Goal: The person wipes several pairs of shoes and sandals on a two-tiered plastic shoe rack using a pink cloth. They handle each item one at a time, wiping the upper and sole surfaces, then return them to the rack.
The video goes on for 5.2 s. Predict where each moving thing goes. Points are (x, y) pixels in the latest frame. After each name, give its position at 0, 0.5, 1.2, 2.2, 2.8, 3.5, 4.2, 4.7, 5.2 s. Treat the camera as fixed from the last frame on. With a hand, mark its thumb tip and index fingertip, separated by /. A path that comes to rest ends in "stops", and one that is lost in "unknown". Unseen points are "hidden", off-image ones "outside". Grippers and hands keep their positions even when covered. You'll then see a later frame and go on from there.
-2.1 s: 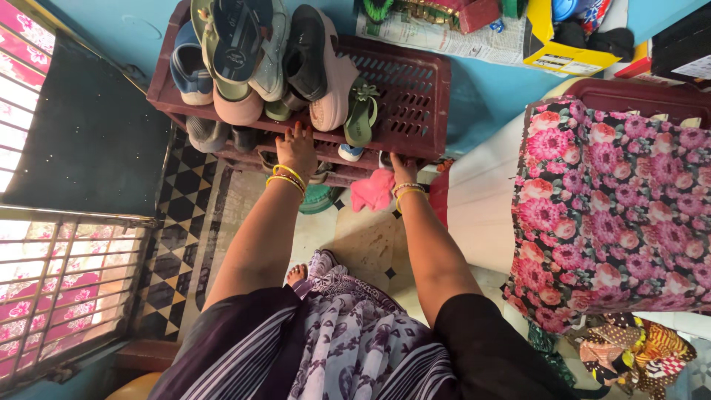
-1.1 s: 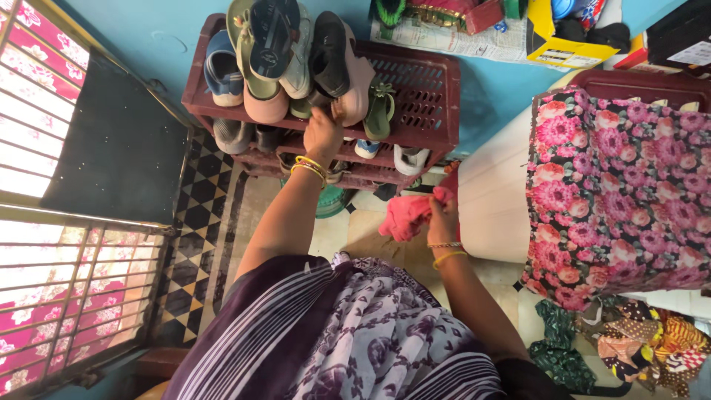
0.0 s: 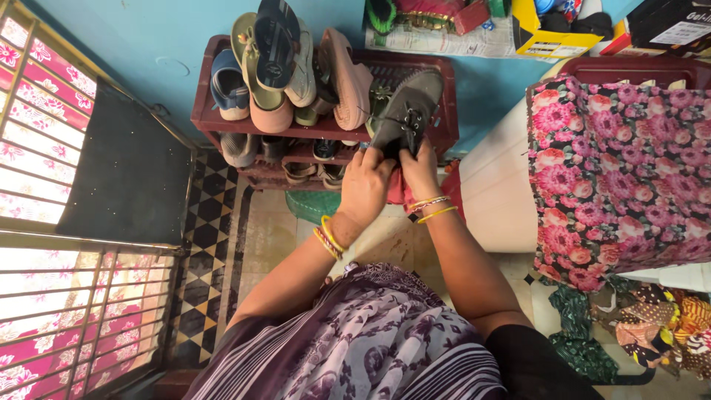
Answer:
pink cloth: (400, 189) (398, 214) (401, 201) (419, 179) (411, 186) (412, 175) (416, 164) (400, 179) (390, 179)
dark grey lace-up sneaker: (407, 113) (408, 120) (403, 130) (403, 135) (382, 137) (381, 132) (392, 133) (396, 124) (388, 117)
left hand: (387, 175)/(394, 160) (396, 141)/(397, 139) (392, 143)/(390, 152) (399, 140)/(407, 151) (403, 146)/(403, 160) (392, 146)/(396, 150) (391, 136)/(398, 143) (371, 132)/(387, 138) (362, 129)/(377, 131)
right hand: (403, 149)/(406, 134) (422, 146)/(406, 143) (403, 172)/(405, 158) (431, 148)/(426, 138) (426, 145)/(420, 137) (429, 137)/(425, 128) (438, 135)/(432, 114) (417, 161)/(407, 142) (398, 166)/(393, 151)

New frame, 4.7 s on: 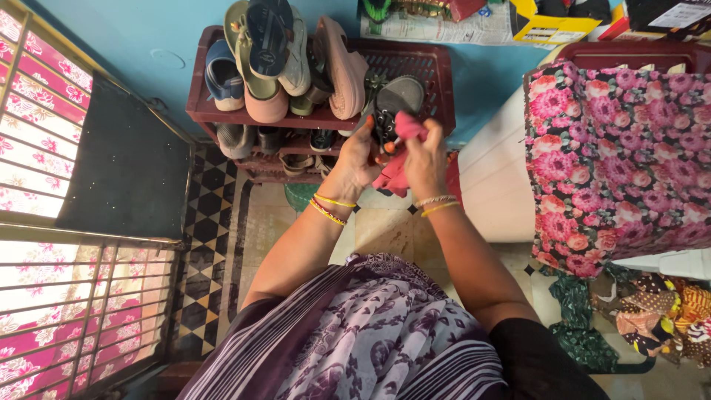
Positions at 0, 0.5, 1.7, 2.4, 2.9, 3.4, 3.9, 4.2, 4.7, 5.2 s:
pink cloth: (398, 164) (387, 165) (422, 105) (374, 201) (428, 111) (374, 128) (405, 160) (395, 166) (403, 169) (385, 187)
dark grey lace-up sneaker: (393, 109) (385, 102) (388, 106) (390, 103) (370, 121) (360, 124) (372, 117) (390, 116) (418, 117) (399, 129)
left hand: (367, 117)/(384, 124) (359, 114)/(374, 116) (362, 122)/(379, 122) (364, 120)/(381, 120) (391, 131)/(398, 144) (391, 163)/(387, 154) (390, 133)/(386, 143) (371, 118)/(387, 126) (369, 140)/(384, 142) (365, 153)/(359, 109)
right hand: (415, 146)/(404, 127) (395, 152)/(390, 136) (415, 117)/(422, 99) (389, 164)/(399, 140) (433, 127)/(428, 112) (386, 143)/(373, 131) (426, 136)/(425, 110) (427, 132)/(413, 119) (438, 117)/(434, 103) (423, 110)/(416, 123)

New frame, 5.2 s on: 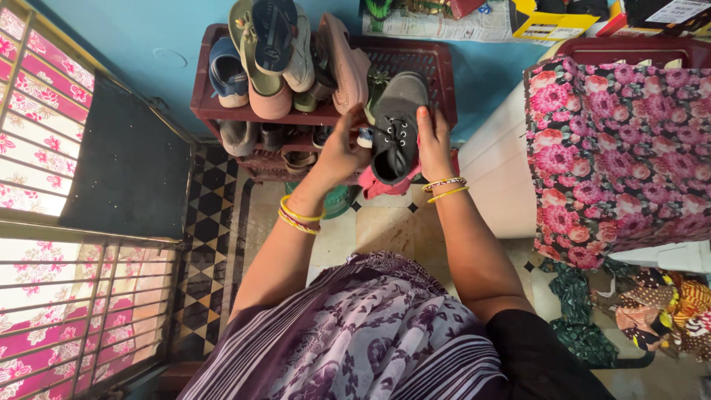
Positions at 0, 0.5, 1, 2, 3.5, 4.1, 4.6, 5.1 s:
pink cloth: (384, 184) (400, 102) (367, 191) (367, 194) (374, 192) (400, 175) (412, 214) (395, 196)
dark grey lace-up sneaker: (398, 127) (376, 132) (346, 117) (341, 108) (362, 131) (377, 153) (377, 161) (382, 129)
left hand: (364, 150)/(358, 107) (371, 156)/(345, 104) (348, 133)/(317, 108) (349, 117)/(310, 118) (348, 127)/(347, 111) (364, 140)/(368, 128) (369, 160)/(386, 142) (396, 160)/(387, 154)
right hand: (422, 107)/(415, 121) (398, 121)/(399, 105) (389, 170)/(385, 157) (377, 166)/(365, 143) (379, 138)/(388, 121) (398, 119)/(402, 102) (378, 176)/(384, 161) (405, 156)/(401, 153)

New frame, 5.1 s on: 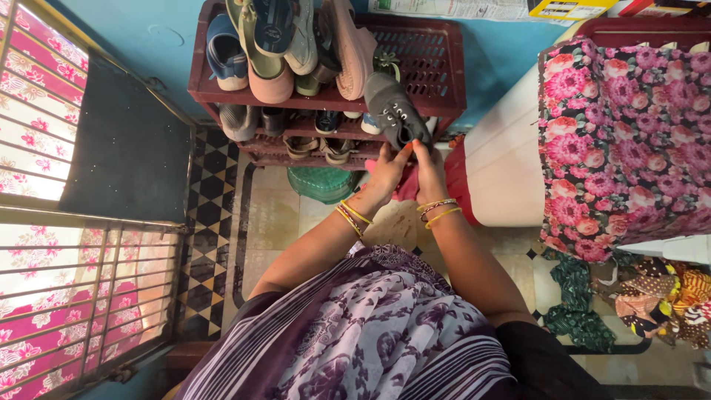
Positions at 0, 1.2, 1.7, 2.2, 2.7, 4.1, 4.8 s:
dark grey lace-up sneaker: (396, 113) (326, 129) (331, 118) stops
navy blue flip-flop: (273, 23) (273, 23) (273, 23) (273, 23) (276, 0) (383, 82) (393, 84)
left hand: (407, 147)/(398, 140) (328, 126)/(325, 125) (326, 103)/(318, 94) (331, 116)/(334, 113) (271, 31)/(273, 36) (356, 116)/(386, 109) (367, 117)/(394, 114)
right hand: (418, 142)/(412, 139) (427, 158)/(444, 133) (432, 163)/(446, 140) (419, 161)/(433, 137) (420, 154)/(435, 127) (406, 164)/(392, 149) (416, 144)/(402, 124)

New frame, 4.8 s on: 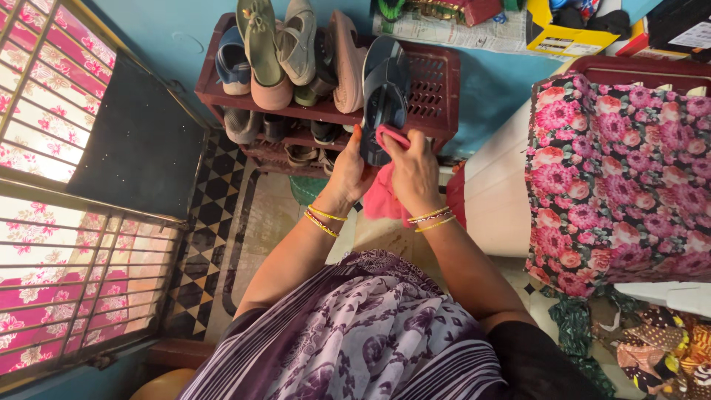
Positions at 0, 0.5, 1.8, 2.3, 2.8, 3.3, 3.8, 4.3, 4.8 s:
pink cloth: (384, 189) (395, 180) (388, 195) (385, 188) (366, 138) (366, 193) (361, 186) (376, 166) (371, 167)
navy blue flip-flop: (384, 98) (374, 105) (384, 104) (383, 99) (348, 85) (359, 94) (350, 97) stops
left hand: (355, 126)/(382, 126) (357, 118)/(387, 123) (373, 127)/(388, 117) (370, 126)/(381, 113) (337, 106)/(364, 107) (346, 119)/(362, 108) (362, 131)/(360, 116) stops
right hand: (399, 156)/(387, 135) (403, 138)/(419, 131) (388, 126)/(388, 113) (377, 125)/(389, 98) (370, 166)/(363, 146) (376, 142)/(367, 128) (358, 150)/(369, 141) (464, 356)/(467, 328) (455, 342)/(450, 305)

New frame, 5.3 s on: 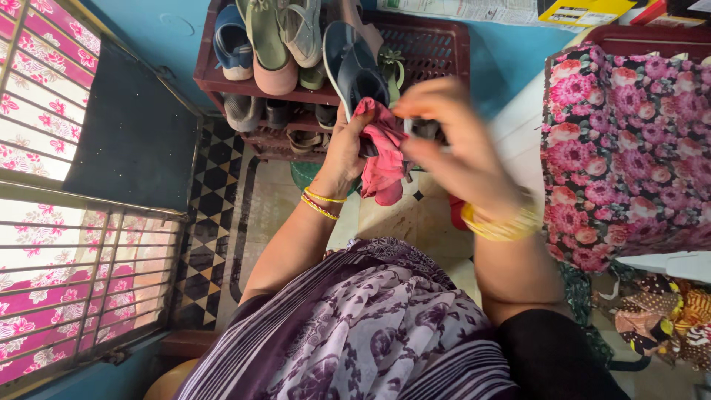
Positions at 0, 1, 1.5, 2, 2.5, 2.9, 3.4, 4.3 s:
pink cloth: (381, 150) (369, 87) (404, 153) (405, 126) (397, 154) (421, 151) (424, 167) (405, 165)
navy blue flip-flop: (354, 72) (378, 63) (391, 108) (378, 91) (379, 111) (352, 153) (297, 136) (282, 112)
left hand: (370, 112)/(363, 90) (366, 106)/(376, 91) (383, 135)/(386, 111) (374, 125)/(378, 99) (369, 148)/(376, 117) (347, 169)/(352, 162) (294, 149)/(293, 137) (275, 110)/(256, 107)
right hand: (406, 152)/(408, 117) (381, 98)/(371, 83) (418, 53)/(412, 35) (412, 92)/(408, 78) (405, 126)/(402, 109) (449, 115)/(456, 108) (447, 136)/(451, 131) (428, 140)/(430, 135)

